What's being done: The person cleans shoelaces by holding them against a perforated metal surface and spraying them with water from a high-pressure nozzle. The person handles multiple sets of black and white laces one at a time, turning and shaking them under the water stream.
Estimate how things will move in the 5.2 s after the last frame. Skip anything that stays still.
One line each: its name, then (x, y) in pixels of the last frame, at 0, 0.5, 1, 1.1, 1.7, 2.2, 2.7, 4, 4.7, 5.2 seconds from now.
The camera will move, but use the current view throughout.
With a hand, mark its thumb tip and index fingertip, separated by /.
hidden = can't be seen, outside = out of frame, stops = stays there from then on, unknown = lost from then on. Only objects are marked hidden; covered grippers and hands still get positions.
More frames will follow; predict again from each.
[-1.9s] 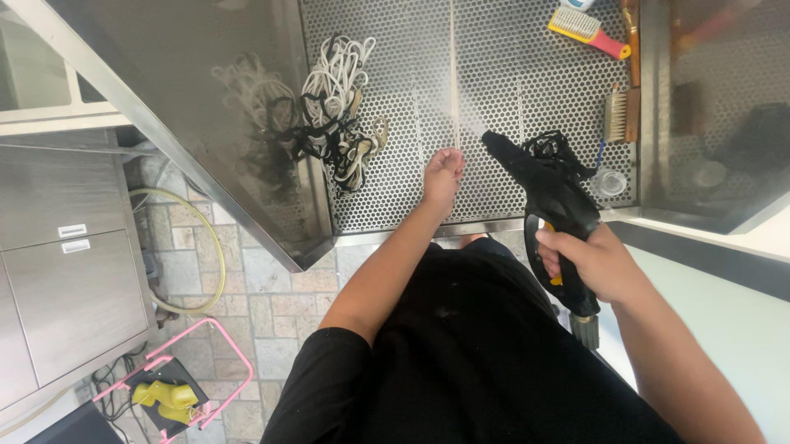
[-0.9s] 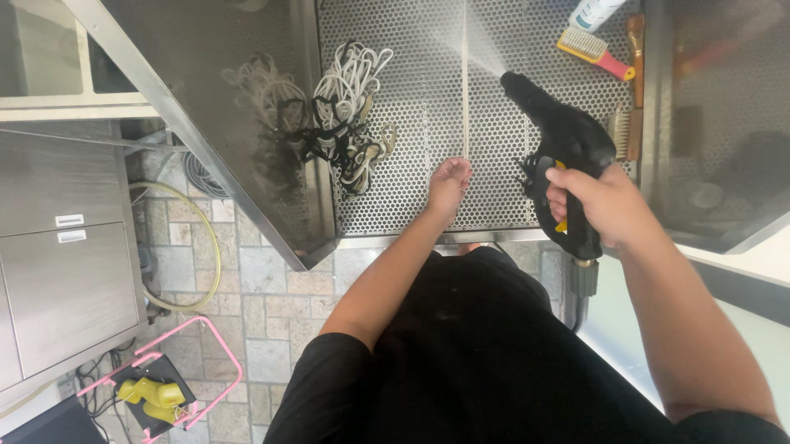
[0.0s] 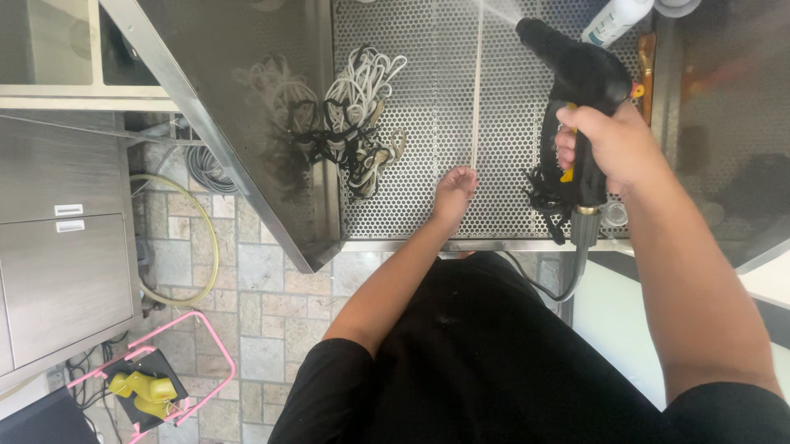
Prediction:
black spray gun with yellow trigger: (590, 79) (589, 45) (582, 40) (571, 55) (549, 126) (596, 98) (584, 165) (556, 140) (568, 75) (563, 72)
white shoelace: (478, 89) (477, 85) (477, 84) (476, 84) (474, 85) (449, 91) (437, 83) (480, 92) stops
left hand: (473, 173)/(477, 175) (473, 174)/(477, 177) (472, 174)/(476, 177) (472, 173)/(476, 177) (469, 174)/(472, 175) (432, 154)/(442, 158) (418, 153)/(416, 148) (477, 175)/(479, 174) stops
right hand: (564, 112)/(566, 120) (560, 85)/(566, 91) (554, 77)/(560, 83) (547, 90)/(554, 91) (529, 155)/(534, 160) (572, 132)/(571, 128) (561, 195)/(562, 193) (536, 171)/(539, 177) (542, 111)/(544, 119) (537, 104)/(541, 113)

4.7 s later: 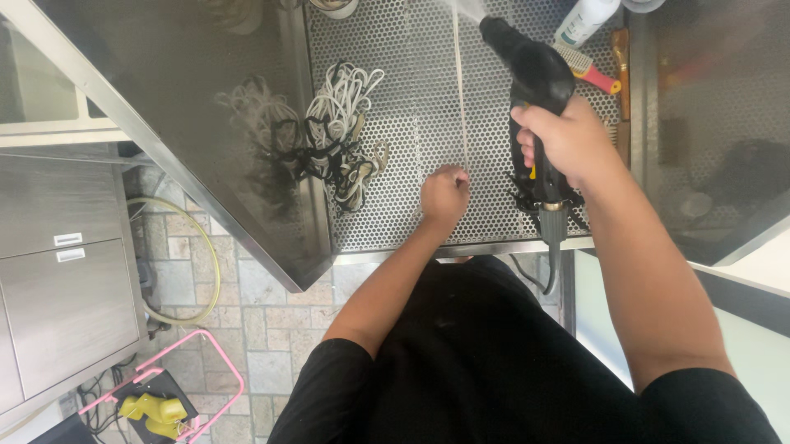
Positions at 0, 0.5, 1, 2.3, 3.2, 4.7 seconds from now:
black spray gun with yellow trigger: (541, 76) (535, 75) (514, 118) (554, 111) (570, 94) (548, 67)
white shoelace: (460, 89) (460, 89) (459, 92) (441, 71) (435, 45) (445, 67)
left hand: (463, 178)/(465, 177) (462, 180)/(464, 178) (460, 175)/(457, 176) (440, 169)/(427, 164) (433, 119)/(428, 107) (456, 145)/(455, 150)
right hand: (518, 114)/(522, 122) (514, 107)/(518, 115) (502, 146)/(508, 154) (531, 156)/(531, 157) (536, 149)/(535, 149) (516, 134)/(518, 136)

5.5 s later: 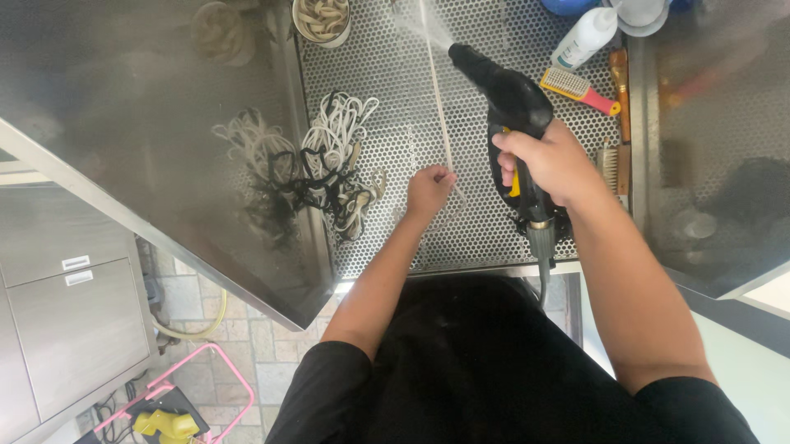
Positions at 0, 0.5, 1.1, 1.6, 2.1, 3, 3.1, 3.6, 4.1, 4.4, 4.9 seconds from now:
black spray gun with yellow trigger: (520, 104) (496, 148) (453, 212) (453, 212) (453, 212) (453, 212) (453, 212) (462, 204) (544, 186) (552, 183) (552, 183)
white shoelace: (438, 94) (412, 119) (385, 175) (552, 231) (590, 207) (574, 215) (558, 211) (579, 230) stops
flat beige shoelace: (375, 185) (375, 185) (375, 185) (375, 185) (375, 185) (375, 185) (375, 185) (383, 188) (406, 196) (443, 202) (420, 199)
left hand: (454, 176)/(451, 179) (412, 184)/(418, 194) (445, 280)/(448, 273) (469, 248)/(483, 242) (471, 280)/(464, 257) (365, 179)/(359, 176) (345, 175)/(330, 167) (391, 200)/(374, 187) (410, 200)/(404, 194) (442, 208)/(437, 197) (441, 198)/(434, 190)
right hand: (498, 138)/(500, 139) (491, 166)/(489, 157) (438, 241)/(427, 223) (521, 225)/(516, 221) (615, 225)/(628, 215) (550, 227)/(566, 209) (553, 227)/(570, 204) (466, 227)/(483, 172) (548, 205)/(591, 164) (454, 206)/(447, 190) (527, 195)/(526, 190)

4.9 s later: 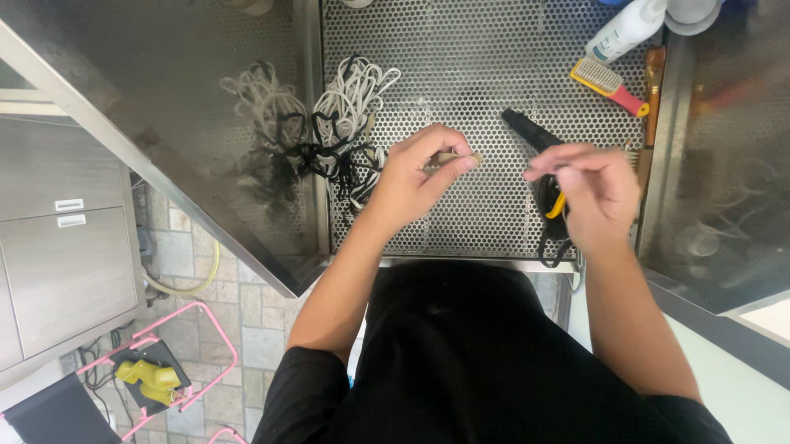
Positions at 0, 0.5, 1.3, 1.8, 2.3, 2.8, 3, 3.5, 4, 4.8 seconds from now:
flat beige shoelace: (459, 158) (534, 164) (586, 110) (651, 85) (681, 55) (615, 31) (553, 30) (567, 21) (552, 31) outside
left hand: (476, 163)/(469, 154) (547, 173)/(543, 156) (403, 169)/(399, 170) (376, 160)/(367, 162) (503, 121)/(502, 99) (528, 73)/(530, 66) (527, 36)/(527, 21) (478, 62)/(468, 63) (454, 94)/(446, 94) outside/(528, 16)
right hand: (563, 171)/(564, 165) (490, 198)/(484, 171) (779, 107)/(743, 83) outside/(761, 34) (722, 122)/(724, 70) (574, 72)/outside (532, 43)/(531, 7) outside outside (528, 12)/outside

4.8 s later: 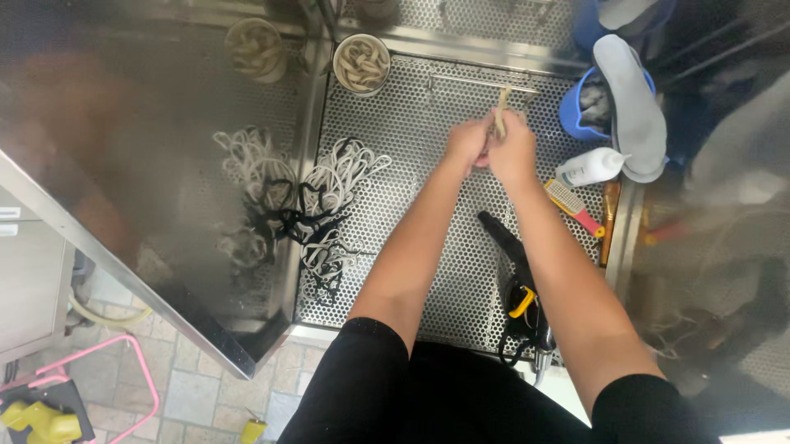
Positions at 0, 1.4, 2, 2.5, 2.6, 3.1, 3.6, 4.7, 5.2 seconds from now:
black spray gun with yellow trigger: (523, 271) (523, 271) (523, 271) (523, 271) (523, 271) (523, 271) (523, 271) (532, 276) (526, 375)
flat beige shoelace: (501, 113) (486, 171) (456, 195) (456, 205) (455, 214) (447, 240) (443, 252) (376, 229) (418, 258)
left hand: (487, 119)/(492, 133) (403, 260)/(394, 273) (395, 288)/(397, 297) (415, 319)/(421, 316) (417, 322)/(421, 319) (417, 337)/(420, 334) (411, 346)/(416, 344) (317, 317)/(317, 318) (403, 363)/(406, 362)
right hand: (490, 136)/(490, 113) (478, 277)/(477, 259) (444, 319)/(436, 314) (445, 321)/(436, 311) (445, 316)/(438, 310) (428, 338)/(429, 333) (419, 345)/(422, 344) (521, 299)/(552, 295) (509, 394)/(507, 375)

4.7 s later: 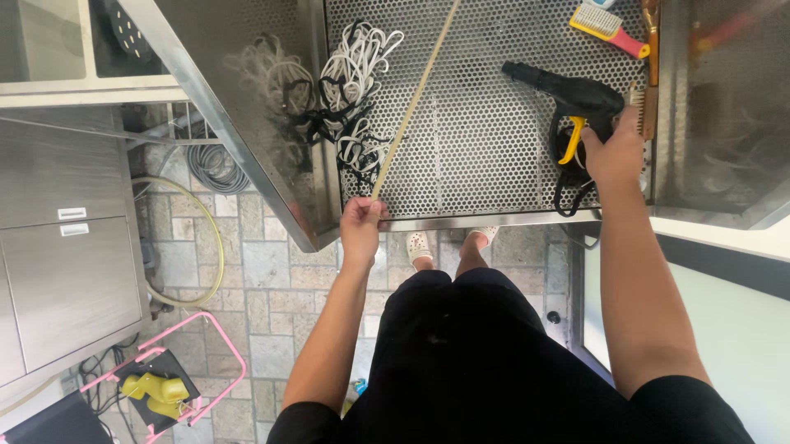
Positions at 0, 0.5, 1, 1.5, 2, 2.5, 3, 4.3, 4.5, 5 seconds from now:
black spray gun with yellow trigger: (590, 99) (608, 176) (636, 268) (625, 309) (616, 316) (630, 298) (609, 286) (524, 186) stops
flat beige shoelace: (416, 99) (466, 110) (482, 116) (480, 128) (479, 122) (479, 121) (480, 121) (481, 121) (478, 122) (484, 117)
left hand: (377, 205)/(377, 206) (473, 223)/(475, 223) (504, 225)/(506, 226) (502, 224)/(501, 225) (501, 221)/(500, 223) (503, 224)/(501, 225) (502, 227)/(500, 228) (501, 232)/(501, 234) (498, 229)/(499, 232) (497, 210)/(499, 210)
right hand: (581, 132)/(615, 115) (593, 206)/(585, 194) (617, 296)/(610, 302) (611, 337)/(614, 347) (601, 346)/(605, 358) (609, 328)/(610, 335) (588, 314)/(591, 319) (503, 222)/(511, 209) stops

